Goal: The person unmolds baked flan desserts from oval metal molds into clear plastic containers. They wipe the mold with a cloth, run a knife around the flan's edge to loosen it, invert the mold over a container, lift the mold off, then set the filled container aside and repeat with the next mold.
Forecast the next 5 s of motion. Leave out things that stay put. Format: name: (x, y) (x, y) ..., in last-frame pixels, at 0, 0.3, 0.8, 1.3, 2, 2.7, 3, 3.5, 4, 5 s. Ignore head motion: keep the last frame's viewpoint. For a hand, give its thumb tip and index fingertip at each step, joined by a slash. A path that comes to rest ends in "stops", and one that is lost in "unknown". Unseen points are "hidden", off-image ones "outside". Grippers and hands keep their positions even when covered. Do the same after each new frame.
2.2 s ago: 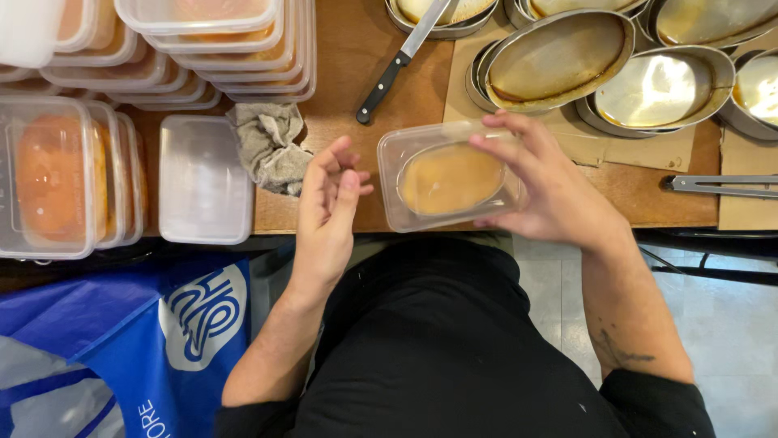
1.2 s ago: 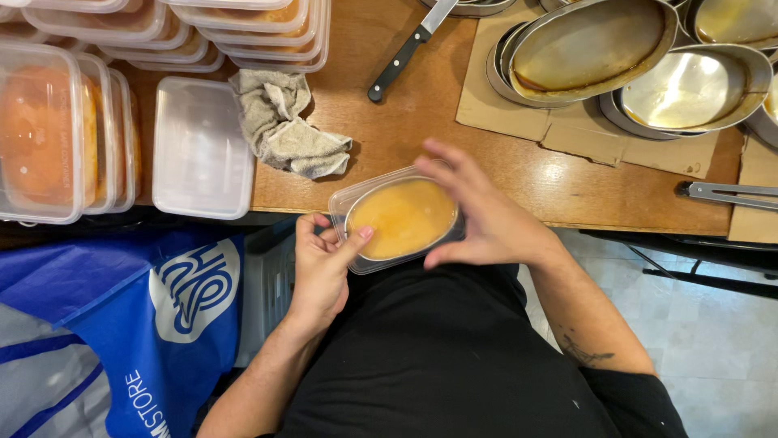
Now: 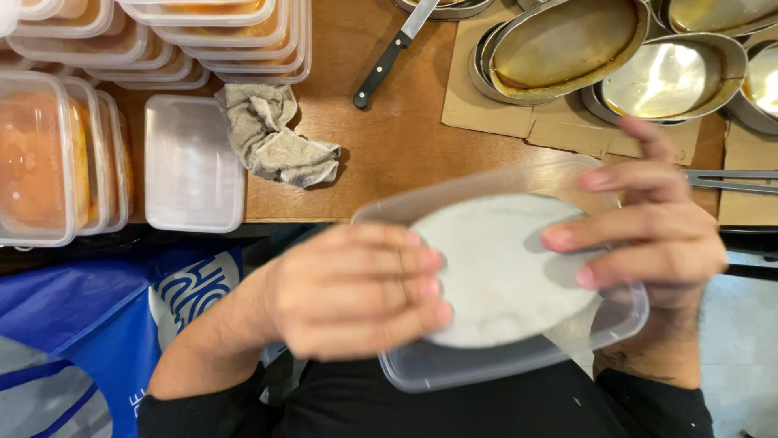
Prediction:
clear rectangular plastic container: (498, 274) (495, 262) (460, 191) (469, 179) (493, 194) (503, 199) (483, 195) (484, 187) (485, 187) (492, 184)
oval metal mold with flan: (501, 270) (501, 261) (464, 192) (475, 178) (491, 192) (498, 198) (487, 194) (496, 185) stops
left hand: (422, 304)/(431, 303) (427, 295)/(441, 303) (407, 217)/(433, 209) (429, 228)/(444, 200) (462, 261)/(469, 165) (462, 251)/(471, 155) (447, 239)/(451, 154) (443, 233)/(446, 142) (444, 234)/(448, 144) (464, 233)/(449, 135)
right hand: (595, 286)/(577, 263) (575, 220)/(605, 142) (507, 182)/(515, 139) (509, 175)/(532, 129) (503, 208)/(497, 203) (511, 214)/(502, 210) (478, 218)/(491, 168) (462, 236)/(482, 188) (467, 224)/(485, 183) (470, 222)/(465, 154)

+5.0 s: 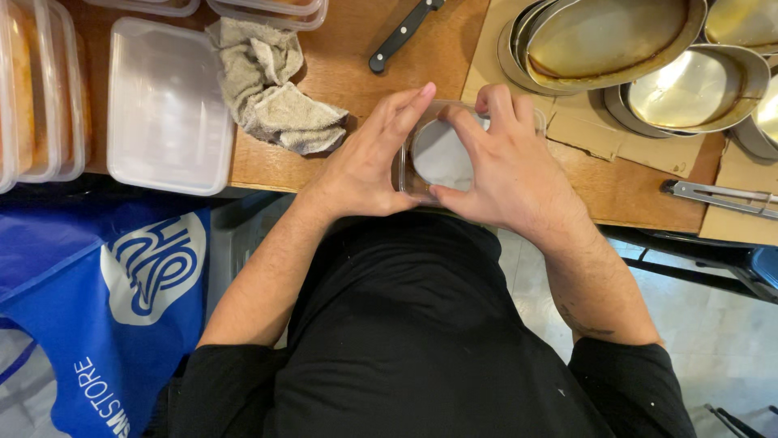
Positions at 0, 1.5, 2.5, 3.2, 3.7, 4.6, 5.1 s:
right hand: (440, 191)/(444, 115) (437, 193)/(443, 117) (472, 167)/(472, 169) (480, 166)/(473, 167) (471, 167)/(473, 173) (434, 210)/(471, 157) (424, 196)/(439, 128)

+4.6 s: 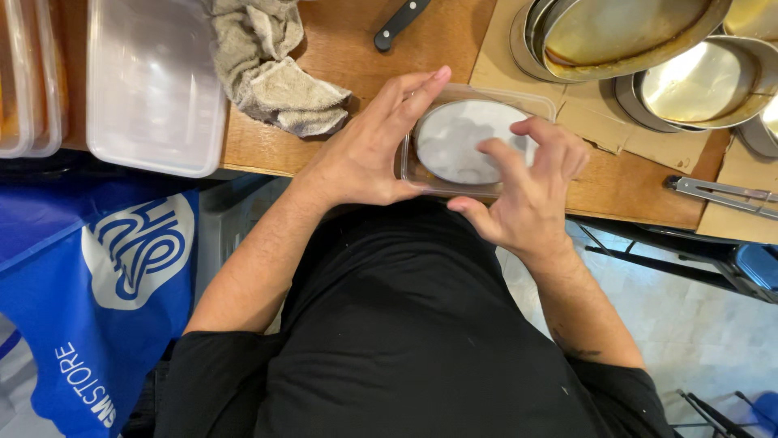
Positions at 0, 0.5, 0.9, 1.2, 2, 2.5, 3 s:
left hand: (438, 197)/(445, 73) (427, 191)/(445, 74) (429, 189)/(446, 76) (425, 186)/(445, 74) (428, 217)/(445, 74) (419, 222)/(422, 57) (426, 218)/(440, 68)
right hand: (438, 199)/(479, 145) (428, 184)/(448, 113) (431, 180)/(447, 102) (432, 176)/(448, 103) (448, 204)/(454, 98) (471, 184)/(454, 92) (451, 184)/(465, 92)

